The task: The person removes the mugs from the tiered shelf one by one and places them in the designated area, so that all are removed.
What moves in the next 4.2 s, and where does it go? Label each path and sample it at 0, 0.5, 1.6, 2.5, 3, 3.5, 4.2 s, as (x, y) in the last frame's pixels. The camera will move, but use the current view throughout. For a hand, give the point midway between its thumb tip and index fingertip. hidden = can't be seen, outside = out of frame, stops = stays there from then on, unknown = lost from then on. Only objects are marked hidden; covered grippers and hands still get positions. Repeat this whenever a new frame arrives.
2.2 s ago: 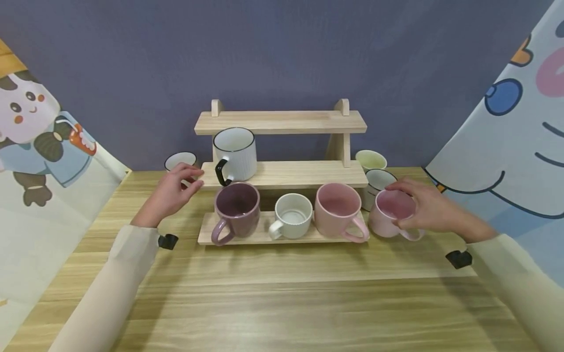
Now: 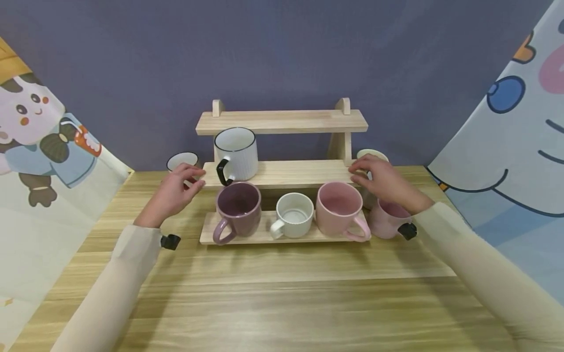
white mug with black rim and handle: (236, 154) (236, 154) (233, 154) (175, 167) (171, 189) (180, 196) (180, 194)
left hand: (204, 178) (209, 151) (233, 141) (172, 152) (169, 178) (179, 189) (175, 190)

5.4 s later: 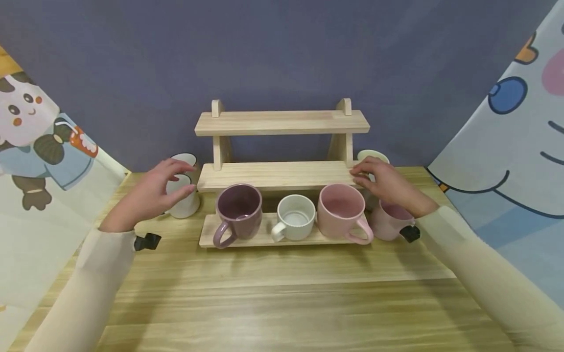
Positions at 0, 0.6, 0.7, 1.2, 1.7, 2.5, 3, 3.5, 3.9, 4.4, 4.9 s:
purple mug: (239, 211) (239, 211) (239, 211) (239, 212) (233, 214) (185, 218) (165, 231) (168, 230) (167, 230) (165, 228) (165, 222)
left hand: (195, 181) (237, 192) (241, 197) (246, 208) (237, 211) (188, 211) (168, 224) (170, 224) (170, 224) (155, 221) (150, 218)

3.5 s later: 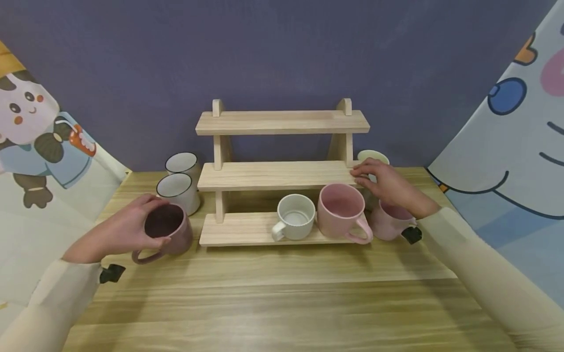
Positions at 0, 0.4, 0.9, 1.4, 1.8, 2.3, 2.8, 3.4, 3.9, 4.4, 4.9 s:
short white cup: (296, 216) (296, 216) (296, 216) (296, 216) (296, 216) (296, 216) (296, 216) (296, 216) (297, 216) (296, 216) (275, 209)
left hand: (170, 224) (169, 223) (155, 220) (149, 217) (155, 218) (183, 210) (230, 206) (280, 211) (299, 217) (301, 212) (278, 207)

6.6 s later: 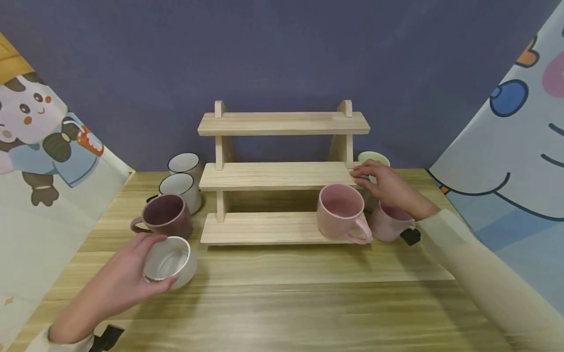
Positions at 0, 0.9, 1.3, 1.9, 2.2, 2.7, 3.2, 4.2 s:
short white cup: (171, 262) (160, 271) (158, 267) (154, 259) (159, 261) stops
left hand: (171, 261) (161, 272) (151, 269) (135, 263) (135, 263) (157, 232) (201, 195) (216, 177)

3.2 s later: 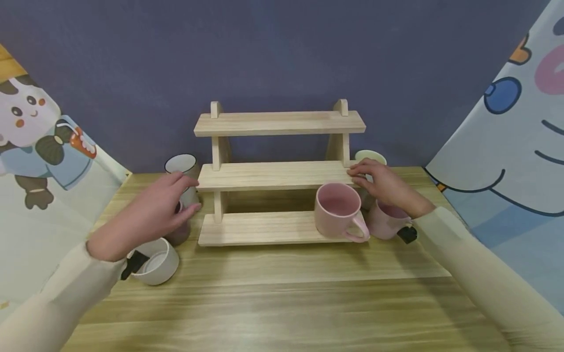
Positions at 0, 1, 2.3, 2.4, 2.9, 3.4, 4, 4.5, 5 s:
large pink mug: (337, 209) (337, 209) (337, 209) (337, 209) (337, 210) (338, 210) (341, 211) (360, 213) (378, 231)
left hand: (198, 196) (213, 177) (209, 183) stops
right hand: (354, 177) (355, 177) (355, 180) (351, 183) (332, 202) (331, 205) (339, 205) (360, 209) (377, 228)

